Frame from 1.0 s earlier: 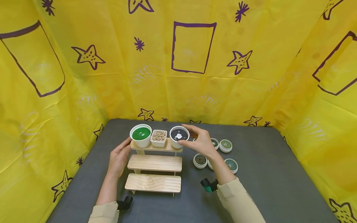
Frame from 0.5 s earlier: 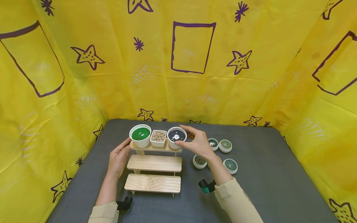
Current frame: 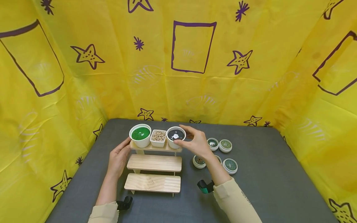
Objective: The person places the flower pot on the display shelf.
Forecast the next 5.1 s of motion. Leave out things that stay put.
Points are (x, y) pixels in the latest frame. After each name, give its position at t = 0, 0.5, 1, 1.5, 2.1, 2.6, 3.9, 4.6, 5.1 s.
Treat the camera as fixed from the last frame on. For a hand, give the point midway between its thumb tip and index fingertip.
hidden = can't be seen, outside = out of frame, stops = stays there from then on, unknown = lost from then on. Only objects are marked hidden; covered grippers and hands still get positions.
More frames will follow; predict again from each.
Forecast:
right hand: (174, 134) (174, 134) (178, 134) (186, 134) (195, 138) (202, 141) (225, 153) (232, 160) (231, 164)

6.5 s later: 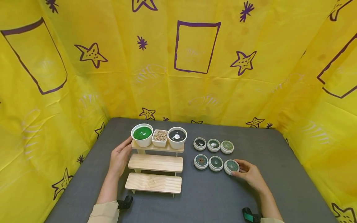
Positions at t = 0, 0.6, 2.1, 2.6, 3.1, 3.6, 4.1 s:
small round pot with light teal filling: (231, 167) (234, 162) (204, 158) (191, 160) (175, 165) (160, 164) (149, 161)
right hand: (231, 168) (234, 162) (204, 158) (190, 161) (173, 166) (158, 165) (145, 161)

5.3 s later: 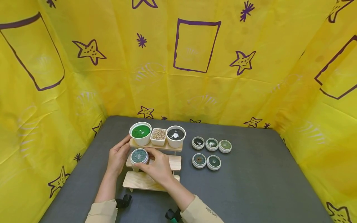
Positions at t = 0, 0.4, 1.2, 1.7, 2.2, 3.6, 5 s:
right hand: (135, 158) (135, 157) (135, 158) (140, 158) (153, 158) (194, 154) (213, 158)

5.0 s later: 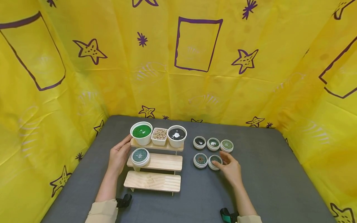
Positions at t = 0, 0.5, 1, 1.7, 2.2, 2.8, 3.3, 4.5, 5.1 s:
small round pot with dark teal filling: (215, 162) (215, 162) (215, 162) (215, 161) (216, 157) (214, 154) (209, 153) (191, 157) (179, 161)
right hand: (215, 158) (214, 161) (213, 162) (213, 161) (215, 157) (213, 154) (208, 152) (189, 156) (176, 162)

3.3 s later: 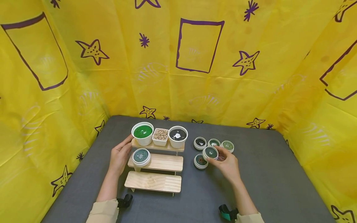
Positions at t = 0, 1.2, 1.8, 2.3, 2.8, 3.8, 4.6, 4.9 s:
small round pot with dark teal filling: (210, 154) (192, 157) (180, 162) (172, 163) (164, 163) (160, 160) stops
right hand: (209, 153) (190, 157) (177, 162) (168, 164) (160, 163) (155, 160) stops

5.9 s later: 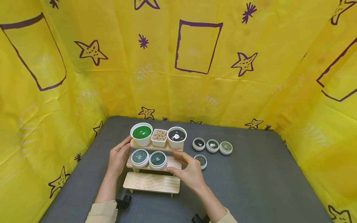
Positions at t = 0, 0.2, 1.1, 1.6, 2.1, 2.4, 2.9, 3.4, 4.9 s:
right hand: (167, 163) (170, 163) (192, 157) (198, 157) (199, 159) (198, 161) (198, 162) (198, 162) (193, 159)

